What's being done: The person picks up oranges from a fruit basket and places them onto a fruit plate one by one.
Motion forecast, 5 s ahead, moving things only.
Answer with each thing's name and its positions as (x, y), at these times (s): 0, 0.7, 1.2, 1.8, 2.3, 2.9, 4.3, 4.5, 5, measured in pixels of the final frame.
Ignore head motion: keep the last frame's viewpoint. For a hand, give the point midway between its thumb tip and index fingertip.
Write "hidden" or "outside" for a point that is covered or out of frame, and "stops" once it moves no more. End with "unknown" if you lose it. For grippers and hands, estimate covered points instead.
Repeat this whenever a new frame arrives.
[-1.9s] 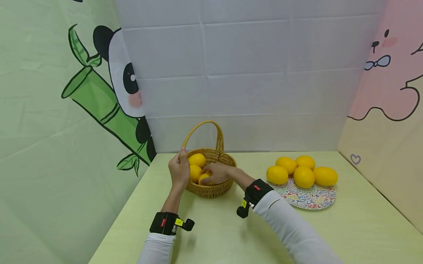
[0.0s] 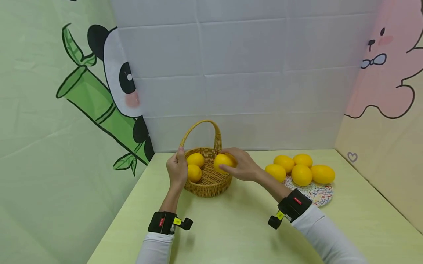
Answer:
yellow citrus fruit: (224, 164) (239, 169) (251, 172) (270, 171) (292, 170) (314, 176) (320, 184) stops
right hand: (214, 160) (229, 166) (241, 169) (259, 168) (281, 167) (302, 173) (309, 181) stops

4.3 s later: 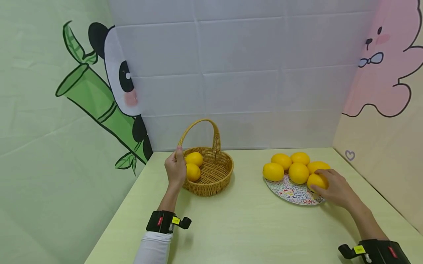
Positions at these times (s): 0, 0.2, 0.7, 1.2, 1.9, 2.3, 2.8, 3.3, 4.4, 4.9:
right hand: (307, 179) (307, 179) (306, 179) (304, 175) (277, 169) (255, 167) (231, 169) (210, 169) (193, 166) (188, 169)

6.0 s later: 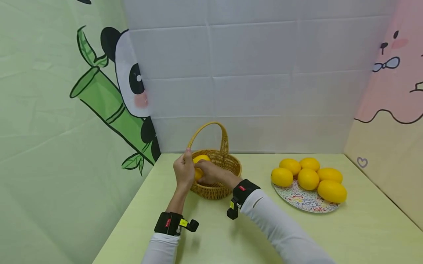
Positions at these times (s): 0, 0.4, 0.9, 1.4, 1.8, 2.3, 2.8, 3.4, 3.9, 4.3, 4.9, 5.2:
yellow citrus fruit: (199, 174) (200, 174) (203, 175) (216, 172) (228, 174) (248, 170) (269, 171) (302, 182) (315, 189) (316, 191) (318, 196) (320, 198)
right hand: (189, 175) (190, 175) (196, 175) (207, 172) (219, 172) (239, 169) (261, 172) (292, 182) (304, 189) (305, 192) (305, 198) (306, 199)

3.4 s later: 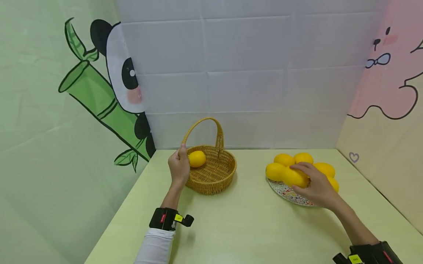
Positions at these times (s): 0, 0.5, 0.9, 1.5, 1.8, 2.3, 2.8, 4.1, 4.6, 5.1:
yellow citrus fruit: (295, 177) (308, 183) (309, 186) (310, 191) (312, 192) (313, 192) (310, 191) (307, 194) stops
right hand: (285, 178) (297, 184) (298, 187) (298, 193) (299, 194) (299, 193) (298, 192) (290, 186) (271, 175) (248, 168)

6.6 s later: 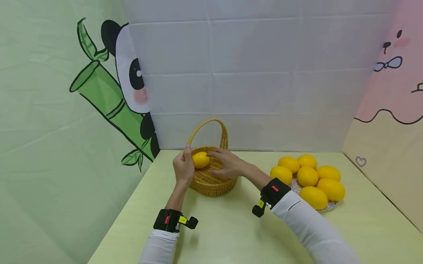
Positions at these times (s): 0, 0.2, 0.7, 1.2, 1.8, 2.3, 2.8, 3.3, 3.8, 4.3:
yellow citrus fruit: (200, 160) (200, 160) (200, 160) (198, 160) (198, 162) (199, 162) (202, 163) (204, 163) (218, 163) (241, 167)
right hand: (203, 163) (200, 162) (196, 161) (190, 160) stops

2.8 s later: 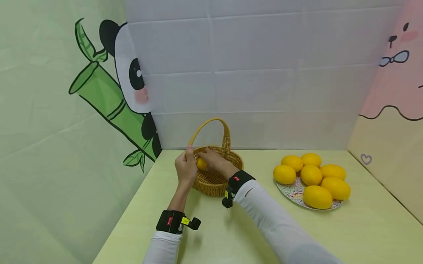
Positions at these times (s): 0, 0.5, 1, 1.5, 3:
yellow citrus fruit: (204, 163) (206, 163) (220, 164) (244, 167) (293, 186)

